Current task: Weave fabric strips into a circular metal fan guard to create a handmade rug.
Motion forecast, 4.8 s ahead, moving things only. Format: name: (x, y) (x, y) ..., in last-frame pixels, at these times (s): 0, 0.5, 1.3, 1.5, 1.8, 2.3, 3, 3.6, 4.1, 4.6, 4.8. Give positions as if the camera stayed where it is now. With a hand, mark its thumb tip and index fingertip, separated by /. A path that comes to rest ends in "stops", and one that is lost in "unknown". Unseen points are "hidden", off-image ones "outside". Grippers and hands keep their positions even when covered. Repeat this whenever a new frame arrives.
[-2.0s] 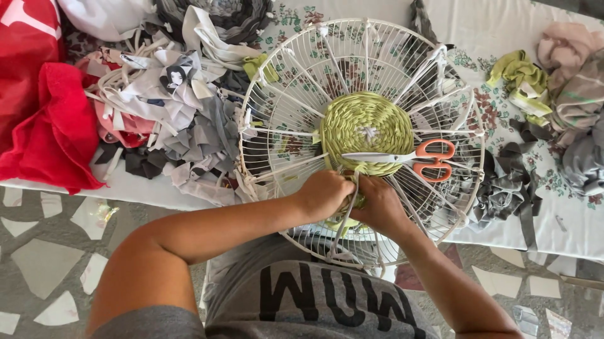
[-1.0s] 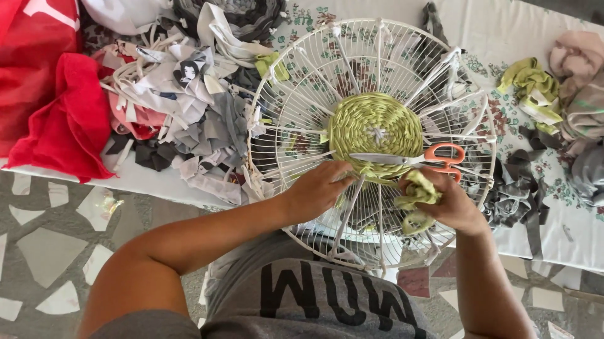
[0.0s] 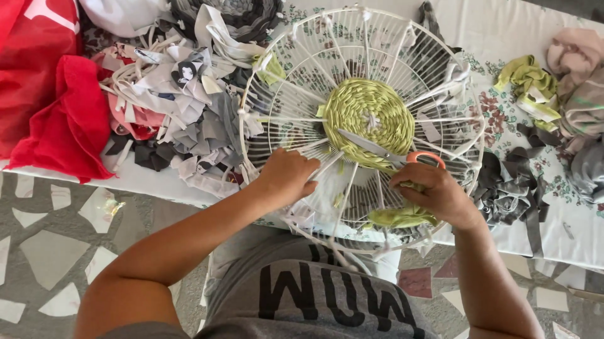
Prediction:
orange-handled scissors: (396, 159) (396, 159) (396, 159) (396, 159) (396, 159) (396, 159) (399, 165) (378, 116) stops
bunched green fabric strip: (406, 207) (409, 174) (371, 203) (368, 197) (378, 198) (431, 177) (398, 121) (418, 146) (483, 139) (456, 155) (476, 121)
left hand: (311, 184)/(312, 171) (376, 187)/(402, 142) (362, 194)/(377, 186) (366, 198)/(367, 188) (364, 205)/(374, 182) (362, 176)/(374, 169) (398, 127)/(396, 114) (421, 148)/(423, 124) (437, 156)/(463, 117) (453, 164)/(465, 145) (464, 137)/(471, 123)
right hand: (403, 190)/(392, 182) (422, 153)/(434, 144) (377, 218)/(375, 173) (357, 228)/(362, 179) (374, 204)/(378, 175) (451, 178)/(450, 181) (400, 168)/(408, 140) (414, 143)/(420, 101) (481, 154)/(493, 131) (483, 155)/(473, 120) (436, 165)/(434, 155)

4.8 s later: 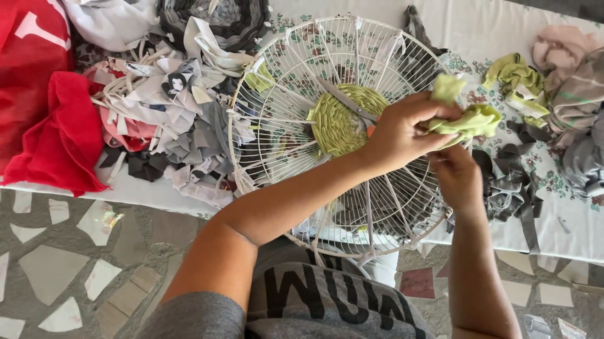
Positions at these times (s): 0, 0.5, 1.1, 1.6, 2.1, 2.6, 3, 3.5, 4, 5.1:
orange-handled scissors: (364, 116) (364, 116) (364, 116) (364, 116) (368, 116) (340, 129) (342, 134) stops
bunched green fabric strip: (462, 117) (423, 152) (408, 183) (398, 183) (399, 176) (436, 144) (449, 125) (440, 123) (454, 120) (427, 118)
left hand: (452, 134)/(458, 119) (410, 168)/(413, 153) (394, 188)/(398, 186) (386, 207)/(390, 193) (402, 153)/(413, 118) (373, 154)/(369, 144) (409, 128)/(405, 124) (414, 124)/(405, 128) (406, 127)/(409, 114) (407, 125)/(407, 119)
right hand: (428, 162)/(426, 152) (430, 151)/(431, 146) (416, 192)/(401, 165) (396, 194)/(394, 166) (409, 191)/(402, 176) (449, 130)/(444, 126) (461, 118)/(458, 114) (451, 122)/(453, 118) (450, 119)/(457, 106) (413, 123)/(425, 105)

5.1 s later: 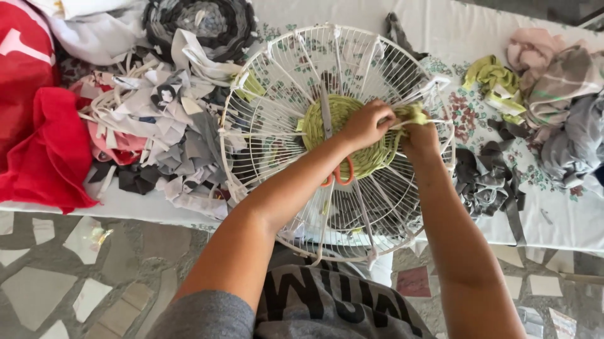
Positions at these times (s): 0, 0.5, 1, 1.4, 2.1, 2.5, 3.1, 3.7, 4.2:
bunched green fabric strip: (412, 118) (400, 114) (406, 51) (394, 59) (401, 68) (377, 79) (360, 85) (329, 65) (317, 69)
left hand: (393, 125)/(392, 118) (397, 118)/(400, 102) (404, 38)/(403, 34) (390, 55)/(390, 34) (388, 63)/(375, 32) (363, 86)/(367, 81) (354, 100)/(365, 73) (325, 55)/(324, 49) (311, 61)/(319, 52)
right hand: (399, 122)/(409, 105) (392, 129)/(392, 112) (409, 119)/(407, 125) (402, 93)/(400, 93) (396, 67)/(400, 56) (375, 80)/(385, 68) (364, 102)/(368, 78) (380, 89)/(380, 72) (324, 154)/(317, 135)

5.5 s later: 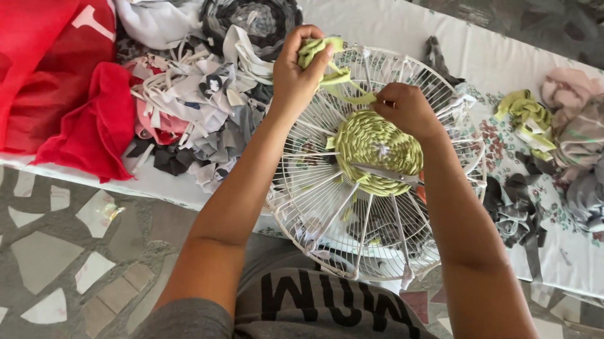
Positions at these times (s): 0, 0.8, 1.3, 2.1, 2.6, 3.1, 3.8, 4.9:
bunched green fabric strip: (324, 58) (356, 83) (383, 74) (345, 101) (314, 124) (312, 143) (318, 176) (331, 191)
left hand: (332, 53)/(326, 39) (357, 80)/(364, 73) (358, 78)/(343, 69) (346, 107)/(347, 94) (313, 125)/(315, 132) (327, 127)/(323, 134) (327, 125)/(317, 130) (315, 181)/(310, 185)
right hand: (375, 107)/(376, 101) (361, 109)/(361, 65) (379, 77)/(381, 68) (373, 101)/(361, 81) (318, 164)/(330, 167) (319, 156)/(324, 142) (327, 188)/(320, 183) (337, 185)/(332, 177)

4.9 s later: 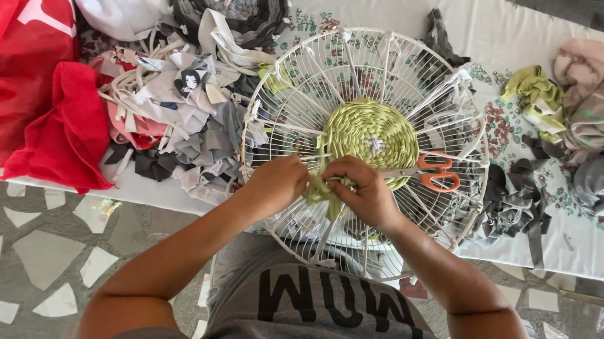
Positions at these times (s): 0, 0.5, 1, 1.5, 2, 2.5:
bunched green fabric strip: (323, 191) (303, 192) (302, 170) (303, 182) (323, 197) (383, 238)
left hand: (306, 181)/(301, 184) (308, 171)/(314, 173) (306, 170)/(315, 167) (305, 187)/(310, 183) (317, 178)/(324, 162) (340, 182)/(350, 169)
right hand: (329, 185)/(323, 177) (316, 205)/(304, 185) (322, 211)/(324, 209) (329, 205)/(323, 178) (330, 205)/(322, 185) (379, 237)/(370, 233)

